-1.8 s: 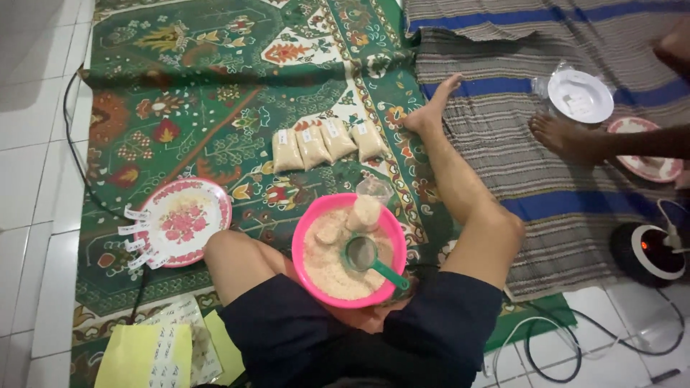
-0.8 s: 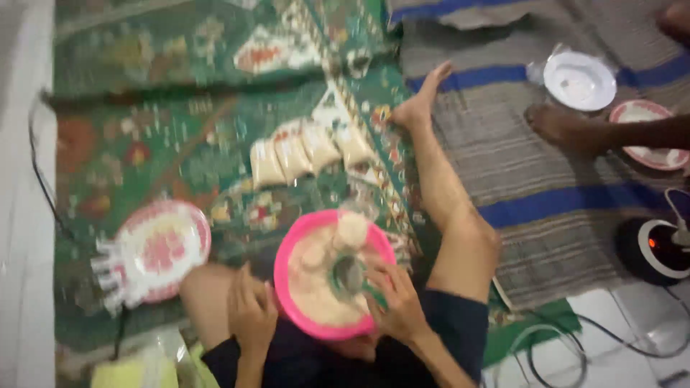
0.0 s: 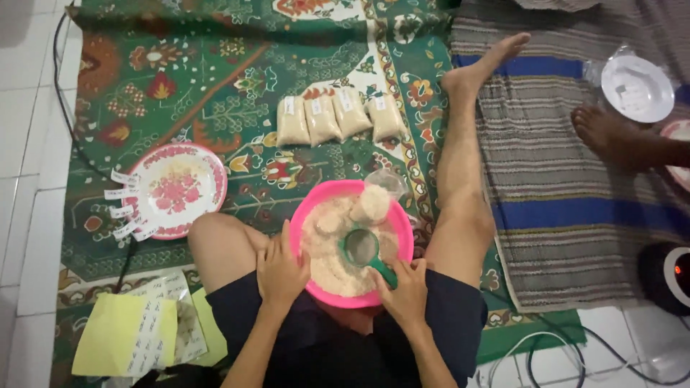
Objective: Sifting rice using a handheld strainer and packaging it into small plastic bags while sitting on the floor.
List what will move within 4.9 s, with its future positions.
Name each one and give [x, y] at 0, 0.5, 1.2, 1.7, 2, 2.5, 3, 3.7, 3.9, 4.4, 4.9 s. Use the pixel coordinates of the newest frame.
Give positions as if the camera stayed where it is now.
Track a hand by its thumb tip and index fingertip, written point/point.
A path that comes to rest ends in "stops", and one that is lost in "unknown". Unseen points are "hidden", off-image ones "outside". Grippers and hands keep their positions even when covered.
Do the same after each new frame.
small clear plastic cup: [329, 222] [324, 213] [417, 233] [405, 160] [388, 170] [375, 174] [327, 224] hidden hidden hidden hidden
left hand: [306, 251]/[287, 220] [344, 227]/[337, 207] [368, 219]/[370, 194] [370, 168]/[373, 167] [371, 165]/[375, 166] [361, 165]/[368, 166] [320, 224]/[327, 224] [171, 317]/[166, 312] [218, 359]/[203, 342] [159, 324]/[164, 301] [145, 249]/[146, 231]
right hand: [371, 273]/[383, 263] [377, 269]/[380, 262] [429, 237]/[421, 223] [403, 168]/[411, 145] [391, 184]/[389, 155] [385, 191]/[381, 168] [342, 251]/[350, 231] [431, 275]/[453, 263] stops

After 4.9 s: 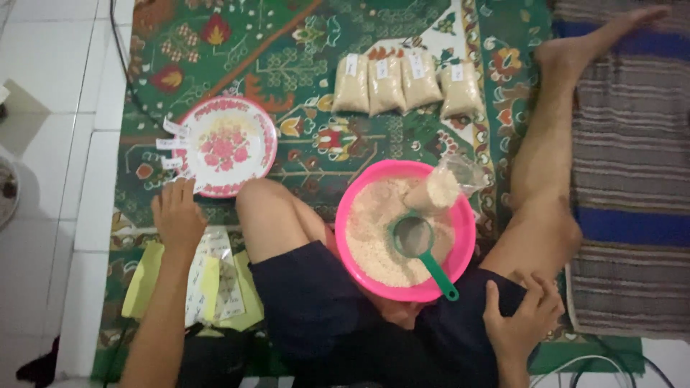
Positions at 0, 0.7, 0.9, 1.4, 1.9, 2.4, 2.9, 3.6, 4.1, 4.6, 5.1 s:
white handwritten label: hidden hidden hidden [443, 274] [545, 185] [569, 141] [566, 146] [511, 158] [502, 176] [529, 185] [522, 190]
left hand: [193, 203]/[195, 185] [187, 184]/[195, 185] [181, 177]/[195, 171] [441, 285]/[447, 259] [445, 179]/[432, 161] [433, 149]/[428, 140] [468, 154]/[468, 144] [452, 175]/[447, 134] [453, 174]/[447, 158] [453, 185]/[461, 171] [457, 194]/[468, 157]
right hand: [494, 283]/[523, 277] [496, 284]/[525, 279] [496, 284]/[520, 278] [423, 284]/[423, 282] [522, 207]/[547, 196] [505, 161]/[570, 140] [473, 178]/[529, 157] [469, 178]/[503, 166] [460, 181]/[515, 165] [483, 172]/[538, 171] [469, 186]/[531, 180]

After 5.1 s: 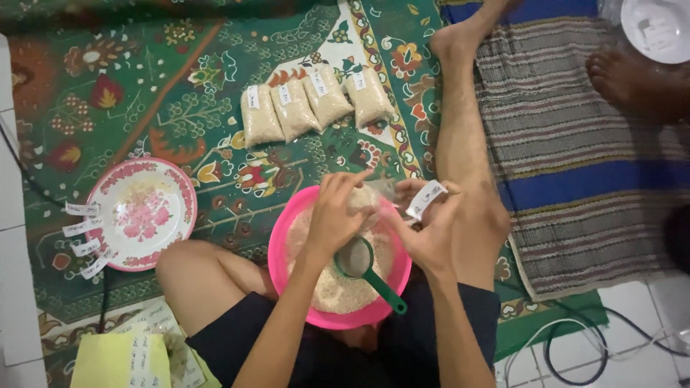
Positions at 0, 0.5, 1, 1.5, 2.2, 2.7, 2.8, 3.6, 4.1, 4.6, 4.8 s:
white handwritten label: [426, 198] [405, 204] [412, 197] [399, 191] [399, 204] [366, 219] [366, 219] [367, 215] [364, 214] stops
left hand: [376, 210]/[374, 173] [372, 207]/[386, 190] [368, 210]/[375, 188] [362, 205]/[375, 188] [365, 224]/[364, 219] [353, 224]/[362, 216] [350, 222]/[358, 209] [354, 220]/[362, 207] [354, 215]/[360, 203] [355, 219]/[368, 205] [365, 217]/[365, 203]
right hand: [376, 207]/[431, 186] [382, 207]/[415, 192] [380, 211]/[418, 188] [375, 199]/[405, 181] [382, 219]/[409, 197] [371, 210]/[367, 221] [370, 209]/[368, 222] [361, 226]/[365, 239] [360, 230]/[361, 233] [365, 230]/[367, 228] [367, 230]/[367, 226]

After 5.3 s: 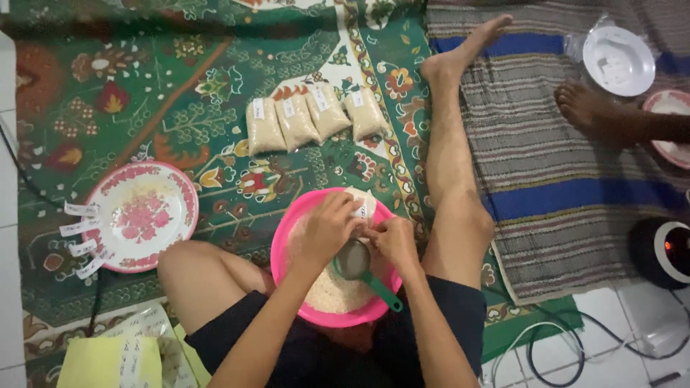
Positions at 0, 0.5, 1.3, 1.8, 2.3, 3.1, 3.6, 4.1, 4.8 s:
clear plastic bag of rice: [361, 206] [360, 208] [362, 216] [365, 222] [367, 236] [349, 235] [338, 236] [240, 186] [231, 141]
white handwritten label: [361, 211] [361, 215] [362, 219] [366, 226] [372, 233] [340, 219] [325, 225] [235, 168] [230, 130]
left hand: [363, 219]/[360, 204] [358, 229]/[357, 208] [361, 235]/[356, 200] [364, 241]/[369, 203] [384, 250]/[369, 208] [359, 214]/[341, 211] [341, 217]/[316, 209] [242, 163]/[219, 167] [230, 163]/[223, 130]
right hand: [363, 231]/[371, 239] [365, 234]/[366, 221] [370, 239]/[378, 200] [367, 238]/[373, 206] [360, 259]/[368, 224] [349, 257]/[366, 218] [351, 274]/[357, 251] [461, 253]/[457, 251] [455, 250]/[452, 250]

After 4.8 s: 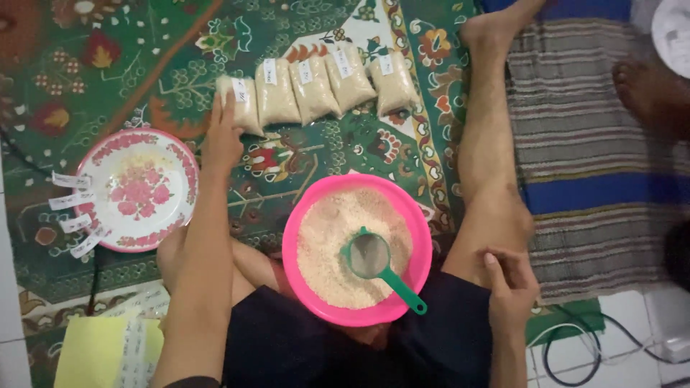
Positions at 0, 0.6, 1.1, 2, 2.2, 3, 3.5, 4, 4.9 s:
empty clear plastic bag: hidden hidden hidden hidden hidden outside outside [358, 325] [353, 310]
left hand: [239, 131]/[232, 91] outside outside outside outside outside outside [329, 332]/[325, 327] [334, 322]/[316, 331]
right hand: [492, 254]/[489, 254] [492, 252]/[492, 251] [492, 253]/[492, 253] [493, 251]/[490, 250] [492, 252]/[491, 248] [493, 253]/[490, 252] [495, 252]/[496, 253] [397, 284]/[405, 278] [360, 326]/[377, 338]

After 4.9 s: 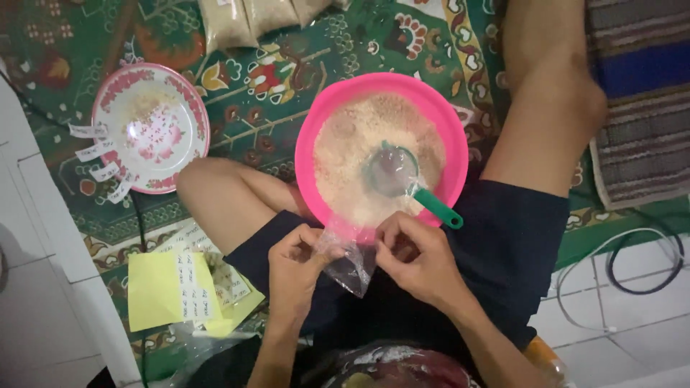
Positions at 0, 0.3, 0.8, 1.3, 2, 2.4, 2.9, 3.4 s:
empty clear plastic bag: [364, 232] [368, 225] [380, 215] [362, 207] [405, 174] [399, 171] [360, 166] [379, 174]
left hand: [345, 245]/[328, 255] [362, 250]/[341, 258] [347, 219]/[352, 222] [349, 213]/[349, 191] [385, 182]/[378, 169] [397, 179]/[386, 164] [342, 177]/[324, 152] [360, 180]/[355, 163]
right hand: [372, 247]/[391, 257] [370, 245]/[377, 249] [396, 219]/[397, 220] [385, 210]/[372, 196] [430, 180]/[423, 161] [408, 182]/[407, 157] [389, 169]/[383, 164] [391, 189]/[394, 161]

